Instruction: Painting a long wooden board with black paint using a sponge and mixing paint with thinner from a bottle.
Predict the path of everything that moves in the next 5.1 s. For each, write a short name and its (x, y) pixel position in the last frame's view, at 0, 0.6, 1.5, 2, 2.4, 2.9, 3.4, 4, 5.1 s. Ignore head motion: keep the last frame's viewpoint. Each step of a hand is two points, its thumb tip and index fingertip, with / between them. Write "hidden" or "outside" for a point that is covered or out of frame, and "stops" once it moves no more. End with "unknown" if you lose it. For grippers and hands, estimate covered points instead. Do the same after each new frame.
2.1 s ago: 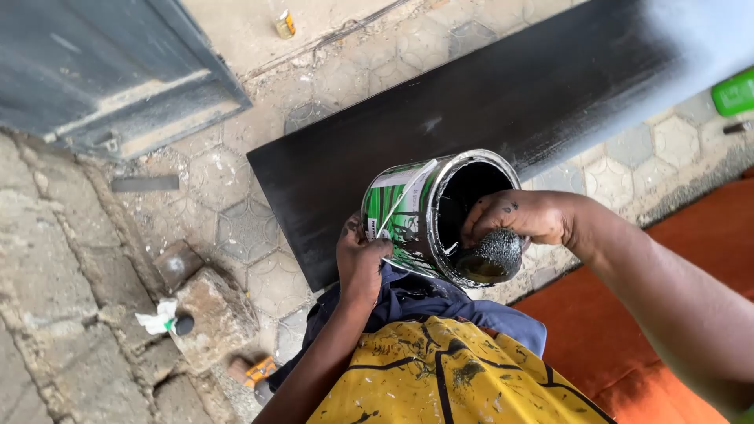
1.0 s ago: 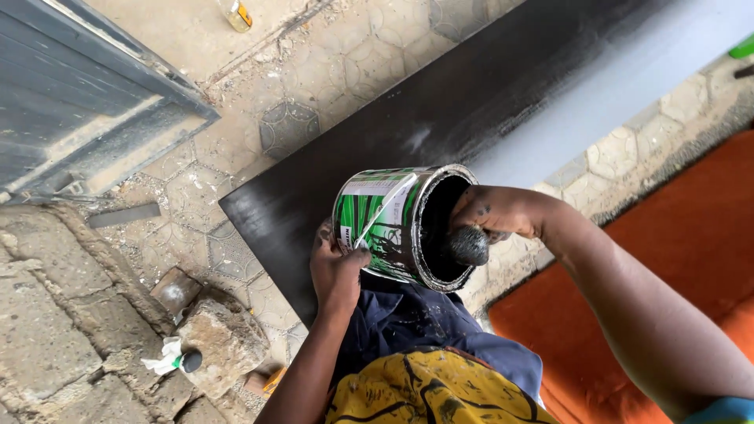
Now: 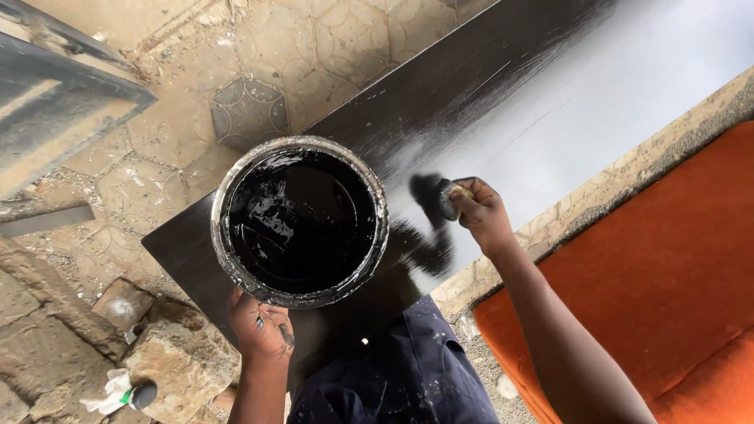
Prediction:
green-labelled can of black paint: (299, 223) (270, 220) (259, 190) (254, 182) (255, 165) (236, 161) (210, 169) (212, 300) outside
paint-soaked sponge: (449, 198) (399, 196) (407, 219) (511, 129) (331, 249) (359, 209) (454, 106) (353, 393) outside
left hand: (260, 292)/(264, 281) (227, 290)/(242, 267) (234, 253)/(245, 220) (235, 257)/(243, 213) (230, 234)/(243, 200) (223, 229)/(221, 193) (200, 245)/(202, 214) (157, 385)/(144, 375) outside
right hand: (453, 193)/(459, 198) (394, 191)/(387, 190) (404, 221)/(393, 225) (506, 131)/(510, 124) (328, 264)/(325, 255) (351, 224)/(348, 212) (449, 97)/(458, 105) (342, 404)/(335, 382) outside

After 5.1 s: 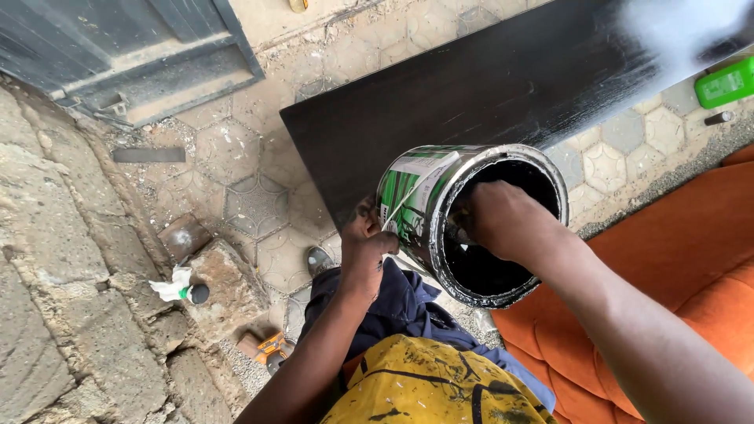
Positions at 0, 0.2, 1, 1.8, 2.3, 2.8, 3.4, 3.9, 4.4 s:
green-labelled can of black paint: (469, 221) (470, 224) (473, 220) (403, 156) (355, 84) (347, 54) (337, 25) outside outside
paint-soaked sponge: (462, 220) (465, 221) (516, 265) (502, 160) (467, 84) (427, 82) (388, 119) (444, 87) (488, 60)
left hand: (405, 248)/(392, 212) (405, 253)/(395, 211) (418, 244)/(406, 201) (348, 187)/(344, 174) (317, 114)/(319, 123) (318, 95)/(319, 93) (317, 52)/(326, 50) (335, 30)/(335, 21) (332, 11)/(332, 4)
right hand: (468, 222)/(480, 227) (473, 225)/(484, 232) (496, 248)/(487, 247) (508, 148)/(493, 136) (470, 80)/(472, 82) (426, 76)/(426, 75) (384, 124)/(382, 127) (440, 85)/(438, 91) (482, 51)/(488, 62)

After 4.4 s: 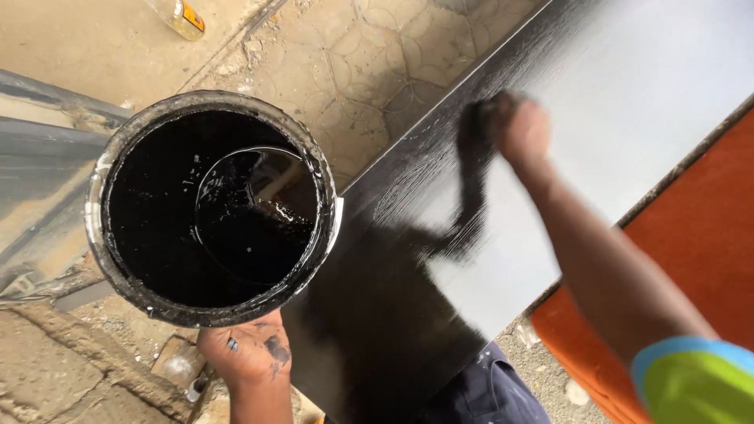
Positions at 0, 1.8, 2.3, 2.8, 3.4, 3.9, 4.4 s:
green-labelled can of black paint: (213, 208) hidden outside outside outside outside outside
paint-soaked sponge: (500, 115) hidden outside outside outside outside outside
right hand: (489, 103)/(500, 115) (246, 293)/(252, 271) outside outside outside outside outside

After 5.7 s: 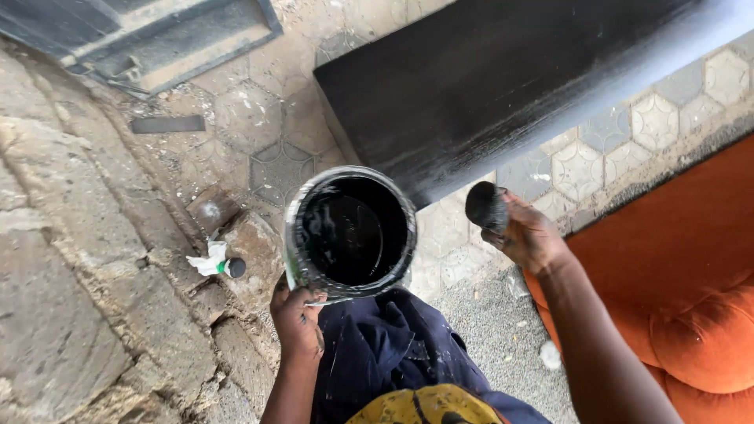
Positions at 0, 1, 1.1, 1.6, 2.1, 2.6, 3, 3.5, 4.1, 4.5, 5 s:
green-labelled can of black paint: (350, 234) (341, 182) (344, 180) (350, 133) (340, 137) (317, 121) (309, 110) (297, 123) (273, 137) (272, 173) (268, 208)
paint-soaked sponge: (487, 207) (418, 200) (463, 177) (377, 223) (443, 187) (446, 167) (495, 128) (444, 152) (376, 193) (332, 94) (370, 180)
left hand: (313, 293)/(308, 287) (306, 217)/(315, 206) (312, 209)/(320, 199) (321, 180)/(338, 178) (313, 191)/(326, 189) (295, 172)/(315, 183) (295, 156)/(294, 135) (284, 158)/(284, 143) (265, 182)/(256, 165) (262, 227)/(247, 210) (262, 265)/(251, 243)
right hand: (498, 208)/(492, 200) (420, 207)/(412, 205) (457, 176)/(458, 175) (383, 230)/(380, 234) (439, 194)/(432, 191) (434, 161)/(432, 166) (489, 116)/(496, 125) (433, 148)/(441, 151) (364, 209)/(372, 210) (323, 104)/(324, 91) (377, 184)/(381, 189)

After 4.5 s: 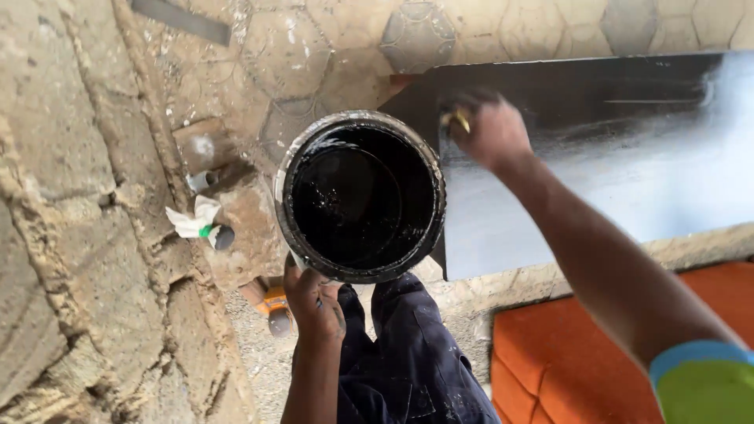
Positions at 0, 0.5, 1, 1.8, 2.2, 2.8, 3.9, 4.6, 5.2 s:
green-labelled can of black paint: (359, 197) (333, 235) (388, 260) outside outside outside (560, 418) (464, 150) (471, 112)
paint-soaked sponge: (457, 115) (437, 219) (523, 357) outside outside outside outside (558, 194) (519, 170)
left hand: (328, 269)/(308, 229) (307, 311)/(294, 270) (321, 330)/(320, 292) outside/(432, 380) outside/(435, 400) outside/(419, 374) outside/(461, 367) (412, 202)/(423, 200) (416, 154)/(418, 134)
right hand: (441, 123)/(447, 106) (444, 227)/(446, 234) (517, 368)/(523, 344) outside outside outside outside (557, 193)/(562, 187) (526, 174)/(512, 166)

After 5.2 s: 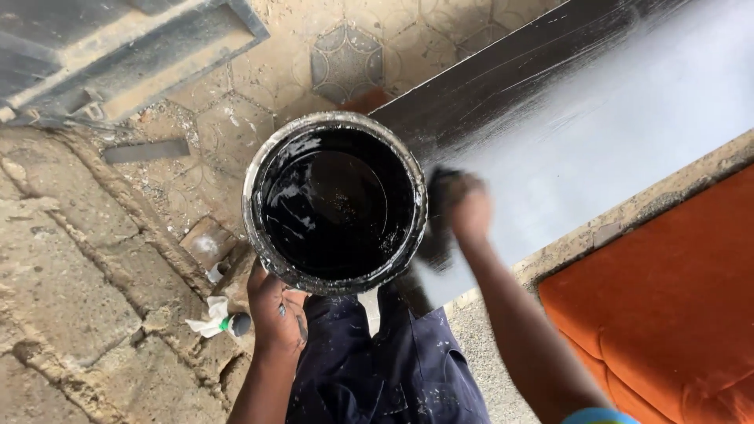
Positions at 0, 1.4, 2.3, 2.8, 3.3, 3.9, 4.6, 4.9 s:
green-labelled can of black paint: (335, 203) (325, 128) (275, 99) (250, 115) (226, 138) (175, 180) (246, 267) (341, 341)
paint-soaked sponge: (448, 191) (397, 224) (364, 202) (389, 153) (439, 113) (422, 118) (405, 299) (458, 394)
left hand: (286, 275)/(295, 243) (290, 231)/(293, 220) (242, 209)/(248, 208) (209, 224)/(215, 219) (182, 234)/(189, 224) (136, 291)/(149, 263) (211, 353)/(211, 313) (295, 411)/(297, 396)
right hand: (456, 192)/(439, 189) (383, 230)/(386, 235) (348, 208)/(352, 205) (377, 164)/(381, 166) (433, 110)/(439, 105) (420, 107)/(426, 116) (403, 315)/(399, 315) (451, 396)/(453, 388)

